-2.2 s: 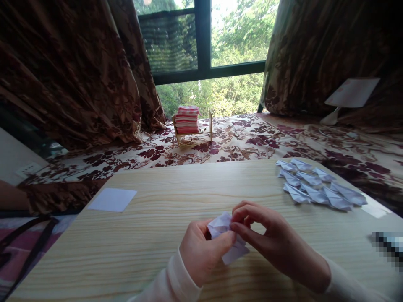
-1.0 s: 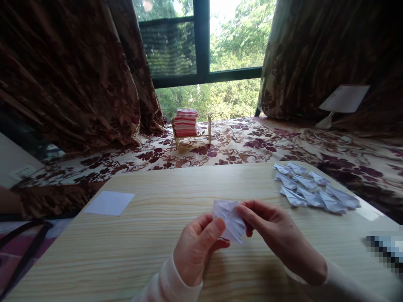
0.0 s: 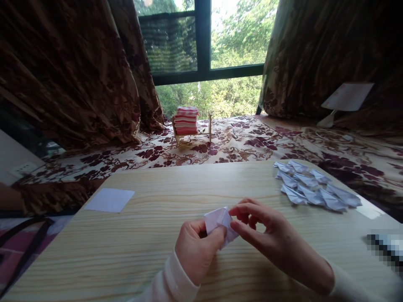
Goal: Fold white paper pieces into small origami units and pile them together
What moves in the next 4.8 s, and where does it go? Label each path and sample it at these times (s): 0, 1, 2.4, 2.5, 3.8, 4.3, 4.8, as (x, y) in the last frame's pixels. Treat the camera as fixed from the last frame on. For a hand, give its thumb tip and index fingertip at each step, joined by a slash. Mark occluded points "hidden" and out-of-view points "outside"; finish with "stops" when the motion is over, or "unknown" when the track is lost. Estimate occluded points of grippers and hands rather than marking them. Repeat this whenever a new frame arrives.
white folded origami paper: (220, 226) (220, 226) (218, 224) (218, 225) (229, 238) (221, 226) (217, 219)
left hand: (229, 228)/(235, 235) (230, 228)/(233, 234) (223, 224)/(229, 232) (226, 227)/(227, 235) (235, 233)/(232, 239) (223, 218)/(225, 227) (221, 216)/(220, 234)
right hand: (232, 222)/(228, 221) (239, 228)/(229, 235) (227, 223)/(229, 235) (227, 225)/(232, 238) (232, 218)/(243, 240) (232, 222)/(239, 240) (235, 216)/(232, 214)

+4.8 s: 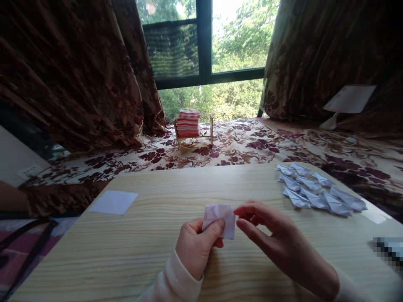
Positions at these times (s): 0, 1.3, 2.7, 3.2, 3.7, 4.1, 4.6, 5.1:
white folded origami paper: (220, 221) (223, 232) (220, 235) (217, 230) (225, 237) (217, 227) (217, 226) (224, 231)
left hand: (223, 219)/(223, 236) (242, 235)/(238, 244) (225, 220)/(227, 239) (222, 222)/(219, 241) (232, 231)/(233, 244) (222, 220)/(225, 226) (220, 218)/(225, 218) (229, 223)/(236, 226)
right hand: (238, 219)/(234, 216) (234, 227)/(233, 228) (238, 238)/(226, 238) (230, 228)/(232, 232) (232, 228)/(237, 242) (239, 219)/(232, 217) (236, 231)/(223, 225) (235, 223)/(233, 230)

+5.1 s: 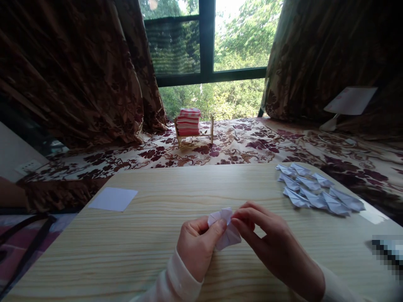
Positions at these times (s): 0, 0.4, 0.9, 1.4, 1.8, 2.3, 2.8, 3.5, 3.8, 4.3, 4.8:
white folded origami paper: (224, 229) (228, 232) (226, 230) (230, 236) (236, 243) (241, 256) (236, 245) (230, 235) (224, 233) (223, 234) (223, 236)
left hand: (230, 221)/(236, 224) (233, 227)/(236, 237) (233, 224)/(232, 235) (237, 230)/(241, 236) (242, 237)/(240, 254) (246, 247)/(243, 265) (242, 237)/(241, 259) (229, 219)/(231, 241) (233, 231)/(238, 239) (229, 231)/(235, 239) (225, 229)/(223, 245)
right hand: (235, 222)/(233, 228) (233, 221)/(235, 232) (230, 222)/(232, 230) (233, 219)/(239, 235) (232, 220)/(237, 236) (231, 224)/(248, 246) (232, 222)/(245, 242) (234, 224)/(234, 228) (233, 227)/(231, 229) (239, 232)/(231, 235) (238, 237)/(237, 245)

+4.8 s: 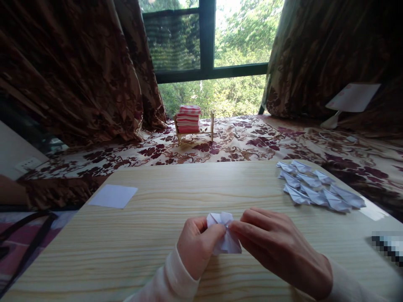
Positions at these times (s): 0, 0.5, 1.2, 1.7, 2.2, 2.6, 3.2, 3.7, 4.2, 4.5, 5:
white folded origami paper: (224, 232) (221, 230) (224, 229) (220, 222) (219, 218) (218, 218) (216, 219) (219, 221) (220, 223) stops
left hand: (226, 225)/(223, 241) (224, 220)/(220, 237) (228, 221)/(228, 238) (226, 215)/(229, 221) (224, 214)/(226, 226) (224, 216)/(227, 221) (221, 212)/(224, 223) (224, 216)/(225, 229) (228, 219)/(231, 229) (227, 217)/(230, 230) (227, 221)/(233, 230)
right hand: (239, 233)/(238, 241) (242, 228)/(235, 234) (233, 223)/(237, 238) (231, 215)/(237, 234) (227, 222)/(236, 245) (240, 227)/(226, 217) (237, 229)/(225, 219) (236, 225)/(230, 227) (236, 224)/(231, 230) (236, 225)/(230, 230) (237, 222)/(235, 232)

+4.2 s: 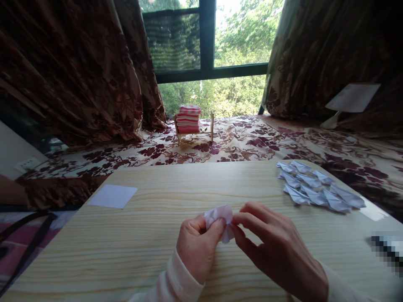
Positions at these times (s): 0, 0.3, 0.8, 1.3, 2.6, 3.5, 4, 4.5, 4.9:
left hand: (228, 219)/(231, 230) (226, 217)/(229, 230) (227, 221)/(233, 230) (230, 221)/(234, 225) (230, 219)/(232, 224) (228, 223)/(232, 234) (228, 224)/(229, 237) (228, 224)/(228, 238) (227, 229)/(230, 237)
right hand: (236, 225)/(231, 230) (235, 225)/(230, 231) (237, 222)/(234, 232) (233, 220)/(237, 228) (233, 217)/(239, 234) (235, 224)/(233, 230) (238, 229)/(232, 236) (238, 229)/(233, 233) (237, 225)/(233, 233)

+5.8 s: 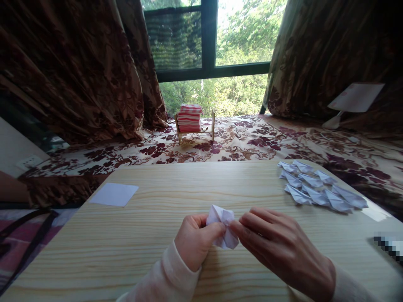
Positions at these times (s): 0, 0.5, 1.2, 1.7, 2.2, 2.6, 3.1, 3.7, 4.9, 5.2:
white folded origami paper: (222, 226) (220, 225) (223, 225) (219, 216) (220, 220) (219, 222) (222, 225) (225, 224) (224, 226) (222, 223)
left hand: (229, 226)/(229, 235) (228, 219)/(228, 231) (230, 220)/(232, 232) (221, 212)/(225, 219) (229, 218)/(232, 216) (229, 219)/(234, 220) (231, 222)/(238, 225) (236, 225)/(237, 229) (235, 226)/(239, 230) (229, 222)/(237, 219)
right hand: (240, 234)/(232, 233) (241, 221)/(233, 224) (232, 223)/(240, 239) (228, 223)/(232, 245) (239, 225)/(227, 215) (237, 226)/(227, 225) (239, 223)/(231, 224) (239, 222)/(230, 221) (240, 225)/(233, 229) (238, 223)/(235, 225)

